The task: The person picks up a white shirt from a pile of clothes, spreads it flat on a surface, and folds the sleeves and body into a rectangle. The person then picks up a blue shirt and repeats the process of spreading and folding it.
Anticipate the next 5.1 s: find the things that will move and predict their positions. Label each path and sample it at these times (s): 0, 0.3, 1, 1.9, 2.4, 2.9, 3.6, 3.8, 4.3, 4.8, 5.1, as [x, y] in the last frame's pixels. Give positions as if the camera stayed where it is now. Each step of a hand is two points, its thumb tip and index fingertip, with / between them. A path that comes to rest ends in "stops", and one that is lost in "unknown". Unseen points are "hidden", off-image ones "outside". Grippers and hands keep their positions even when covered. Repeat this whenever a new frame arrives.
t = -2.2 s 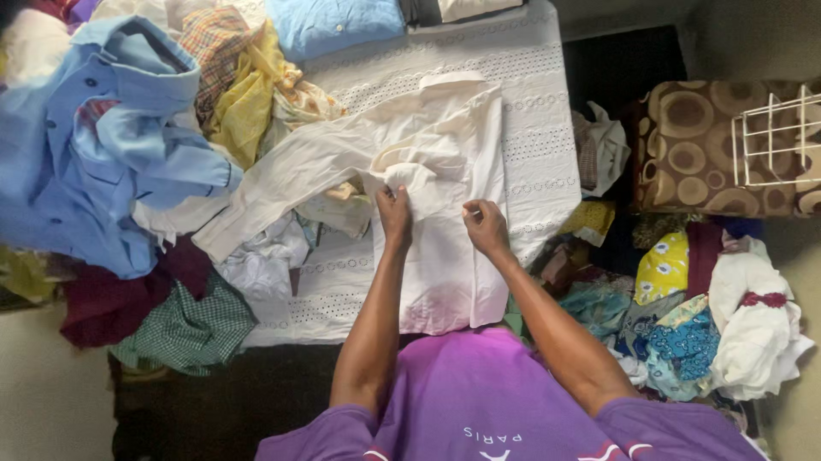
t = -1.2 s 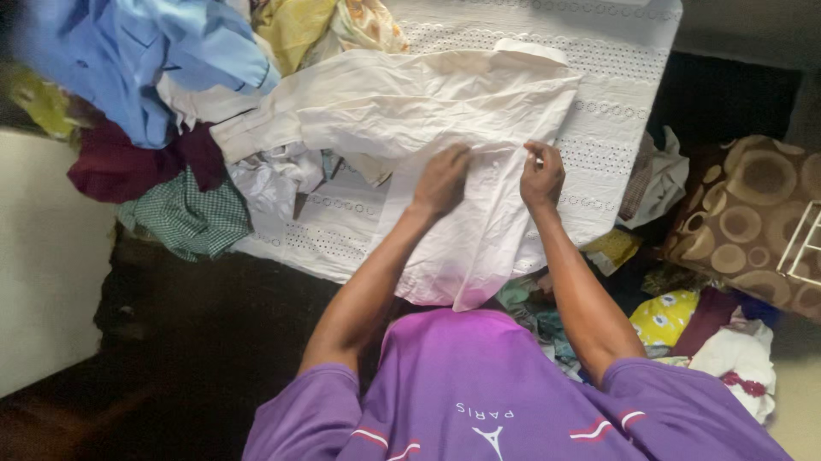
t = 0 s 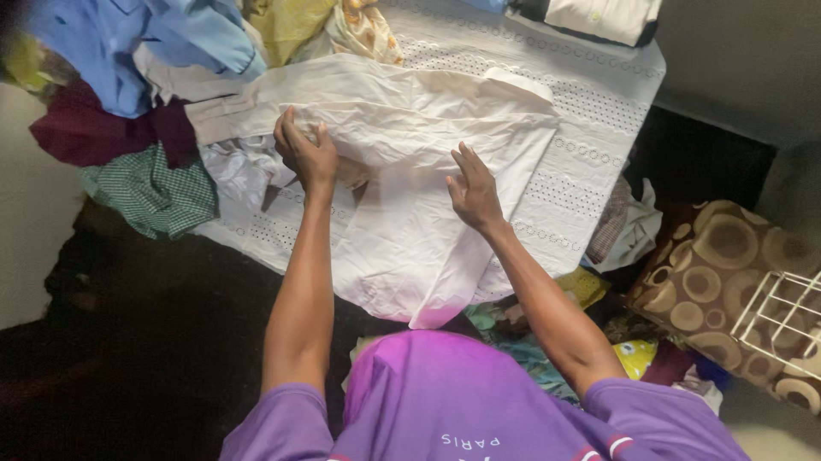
white long-sleeved shirt: [423, 179] [409, 177] [420, 176] [439, 179] [450, 173] [453, 166] [452, 169] [454, 165] [453, 167] [468, 174] [468, 176]
left hand: [322, 129]/[290, 110] [310, 129]/[274, 109] [390, 110]/[376, 89] [458, 175]/[458, 164] [458, 177]/[462, 165] [471, 119]/[489, 103] [477, 108]/[476, 106] [472, 105]/[473, 102] [468, 116]/[473, 101] [508, 158]/[502, 117] [510, 158]/[505, 116]
right hand: [450, 181]/[453, 152] [431, 198]/[431, 174] [399, 188]/[417, 139] [596, 172]/[597, 165] [517, 204]/[520, 205] [465, 171]/[464, 173] [458, 168]/[458, 174] [463, 173]/[461, 176] [474, 179]/[471, 184] [535, 171]/[563, 145] [558, 180]/[587, 156]

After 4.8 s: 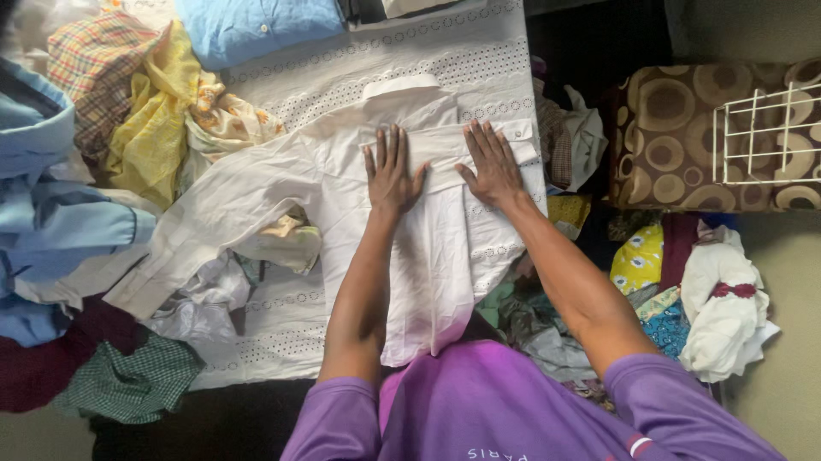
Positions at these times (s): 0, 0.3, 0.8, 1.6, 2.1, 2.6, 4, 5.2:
white long-sleeved shirt: [400, 199] [402, 200] [395, 206] [389, 207] [391, 204] [384, 208] [362, 225] [303, 248]
left hand: [427, 165]/[399, 131] [428, 165]/[401, 129] [450, 181]/[439, 147] [465, 184]/[429, 147] [395, 175]/[371, 165] [423, 194]/[412, 164] [193, 287]/[183, 289] [216, 280]/[173, 251]
right hand: [457, 163]/[469, 124] [482, 157]/[496, 120] [517, 142]/[525, 114] [434, 132]/[445, 103] [437, 188]/[442, 156] [424, 166]/[432, 129] [246, 288]/[221, 264] [218, 250]/[220, 239]

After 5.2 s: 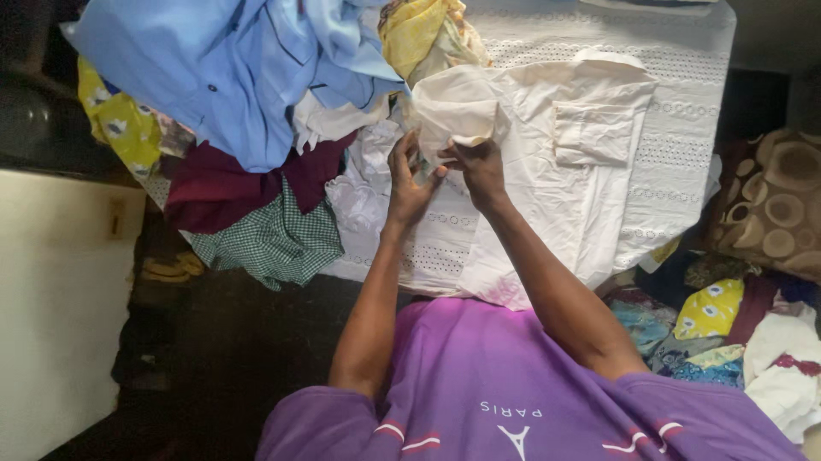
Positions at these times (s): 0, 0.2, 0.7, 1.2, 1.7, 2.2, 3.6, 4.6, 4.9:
white long-sleeved shirt: [539, 166] [561, 181] [584, 182] [562, 185] [567, 187] [595, 186] [595, 178] [605, 195] [592, 189]
left hand: [445, 170]/[413, 132] [478, 175]/[437, 133] [551, 131]/[549, 110] [529, 104]/[522, 90] [560, 97]/[552, 83] [632, 93]/[625, 82] [521, 223]/[515, 217] [535, 294]/[516, 296] [527, 294]/[508, 286]
right hand: [449, 147]/[448, 139] [500, 148]/[498, 138] [545, 133]/[589, 106] [496, 193]/[507, 189] [481, 201]/[498, 199] [543, 210]/[551, 211] [555, 236]/[552, 234] [559, 283]/[560, 264] [533, 267]/[529, 233]

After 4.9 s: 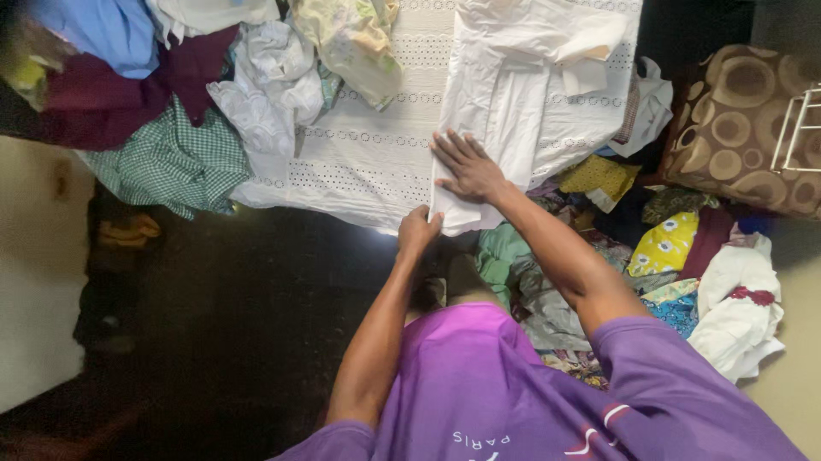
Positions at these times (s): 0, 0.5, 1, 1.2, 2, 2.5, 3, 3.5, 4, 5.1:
white long-sleeved shirt: [496, 92] [501, 88] [502, 84] [498, 83] [493, 80] [496, 75] [497, 86] [496, 86] [503, 84] [543, 88]
left hand: [441, 213]/[426, 208] [437, 205]/[422, 200] [452, 177]/[456, 155] [455, 164]/[456, 148] [469, 88]/[455, 56] [486, 52]/[470, 20] [493, 11]/outside [505, 33]/outside [508, 34]/outside [613, 116]/[641, 49]
right hand: [438, 180]/[433, 145] [449, 145]/[454, 108] [466, 133]/[461, 100] [454, 101]/[456, 62] [456, 26]/outside [509, 25]/outside [594, 31]/[613, 16] [589, 67]/[585, 63] [606, 72]/[595, 84] [670, 49]/[650, 27]

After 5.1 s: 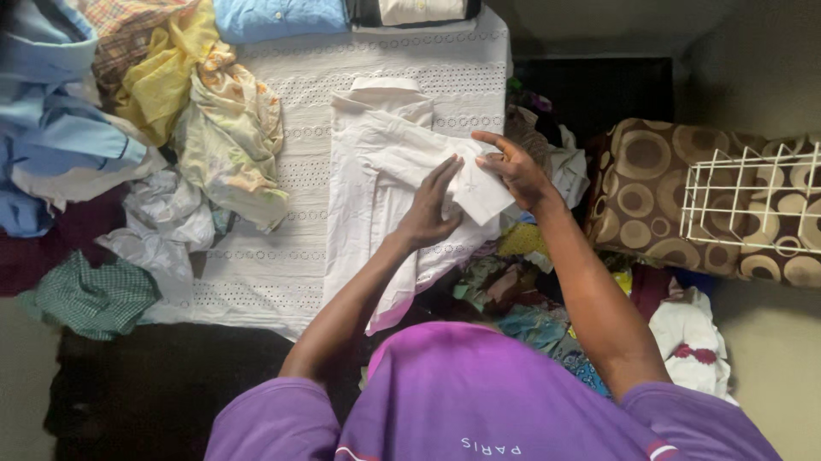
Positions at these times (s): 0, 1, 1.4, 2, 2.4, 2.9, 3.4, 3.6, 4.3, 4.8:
white long-sleeved shirt: [385, 199] [363, 180] [361, 181] [364, 178] [367, 176] [372, 188] [370, 186] [368, 183] [369, 189] [380, 206]
left hand: [454, 215]/[458, 163] [308, 115]/[316, 110] [301, 119]/[302, 111] [331, 127]/[325, 103] [381, 167]/[349, 127] [346, 142]/[333, 137] [342, 123]/[339, 125] [337, 122]/[334, 122] [320, 239]/[313, 234] [334, 297]/[330, 289]
right hand: [480, 162]/[474, 137] [388, 158]/[392, 140] [360, 150]/[370, 113] [361, 144]/[371, 112] [393, 131]/[402, 113] [399, 154]/[410, 131] [402, 142]/[407, 131] [402, 143]/[408, 133] [410, 217]/[419, 212] [411, 272]/[412, 277]

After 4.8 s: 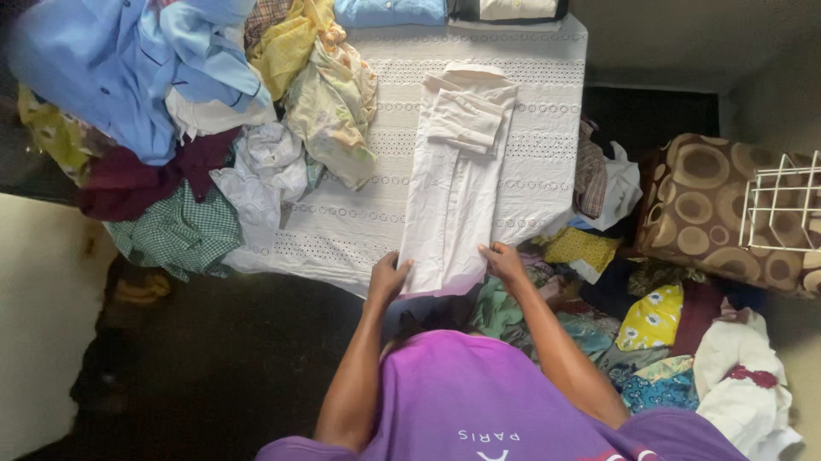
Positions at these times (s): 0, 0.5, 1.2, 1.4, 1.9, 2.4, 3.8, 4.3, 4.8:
white long-sleeved shirt: [458, 179] [454, 183] [443, 173] [445, 155] [454, 128] [456, 129] [451, 169] [449, 208] [448, 181]
left hand: [410, 260]/[404, 255] [412, 279]/[412, 277] [404, 250]/[397, 226] [412, 200]/[418, 196] [418, 142]/[419, 141] [444, 188]/[445, 165] [405, 226]/[406, 233] [399, 240]/[400, 224] [417, 156]/[418, 150]
right hand: [481, 247]/[479, 253] [466, 279]/[465, 277] [486, 260]/[485, 244] [504, 217]/[495, 211] [488, 159]/[485, 149] [456, 191]/[464, 170] [479, 240]/[489, 244] [511, 246]/[502, 237] [487, 160]/[486, 153]

